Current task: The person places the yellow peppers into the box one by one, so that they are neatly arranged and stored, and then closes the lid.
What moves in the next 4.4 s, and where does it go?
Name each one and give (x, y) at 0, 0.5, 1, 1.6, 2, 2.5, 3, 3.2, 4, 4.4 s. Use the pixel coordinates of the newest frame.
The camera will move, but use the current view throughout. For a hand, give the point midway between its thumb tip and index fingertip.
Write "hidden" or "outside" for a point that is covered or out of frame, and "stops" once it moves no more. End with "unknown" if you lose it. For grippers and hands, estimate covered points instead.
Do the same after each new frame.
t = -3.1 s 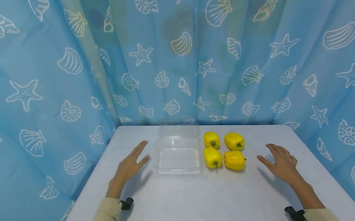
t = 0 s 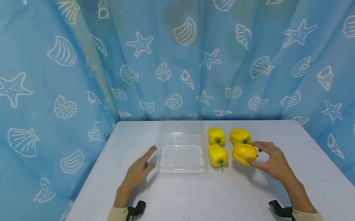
yellow bell pepper: (244, 154) (239, 150) (232, 148) (230, 146) (225, 146) (222, 145) (219, 144) (217, 144) (208, 143) (203, 142)
right hand: (247, 149) (242, 147) (237, 145) (234, 143) (229, 143) (226, 142) (223, 141) (221, 140) (213, 139) (207, 139)

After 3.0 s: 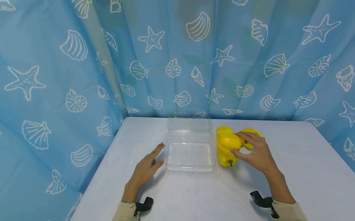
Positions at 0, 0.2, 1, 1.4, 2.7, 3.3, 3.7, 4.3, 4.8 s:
yellow bell pepper: (229, 144) (227, 143) (218, 142) (212, 141) (201, 140) (195, 140) (191, 140) (184, 140) (180, 141)
right hand: (234, 141) (232, 140) (223, 139) (217, 138) (205, 137) (199, 137) (195, 137) (188, 137) (184, 138)

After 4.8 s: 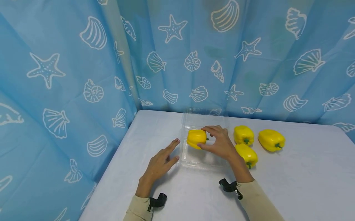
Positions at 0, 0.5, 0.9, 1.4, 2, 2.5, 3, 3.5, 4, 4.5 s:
right hand: (201, 136) (198, 136) (197, 138) (198, 138) (206, 136) (217, 137) (229, 142) (240, 146) (247, 149) (248, 151)

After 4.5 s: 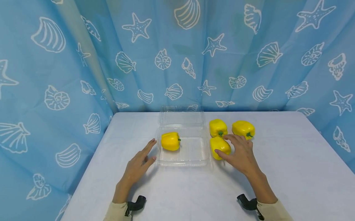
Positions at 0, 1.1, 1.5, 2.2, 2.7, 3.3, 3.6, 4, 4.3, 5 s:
yellow bell pepper: (220, 148) (223, 145) (225, 143) (226, 138) (221, 136) (221, 134) (218, 133) (215, 133) (211, 133) (205, 132)
right hand: (221, 143) (226, 145) (228, 143) (230, 137) (226, 136) (225, 134) (223, 133) (219, 133) (216, 133) (210, 132)

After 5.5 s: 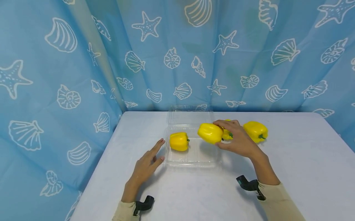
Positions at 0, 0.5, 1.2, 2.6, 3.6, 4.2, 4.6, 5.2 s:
yellow bell pepper: (210, 133) (208, 134) (204, 135) (202, 139) stops
right hand: (216, 133) (213, 134) (210, 133) (207, 137) (225, 123) (250, 118) (255, 120) (257, 124)

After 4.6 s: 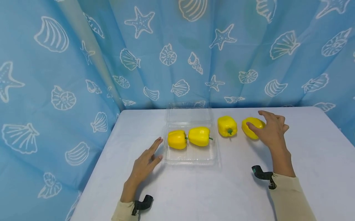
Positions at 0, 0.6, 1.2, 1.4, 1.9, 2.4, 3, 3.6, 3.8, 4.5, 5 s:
yellow bell pepper: (253, 128) (253, 128) (253, 128) (253, 128) (253, 128) (254, 128) (256, 125) (256, 123) (255, 123) (252, 120) (248, 119)

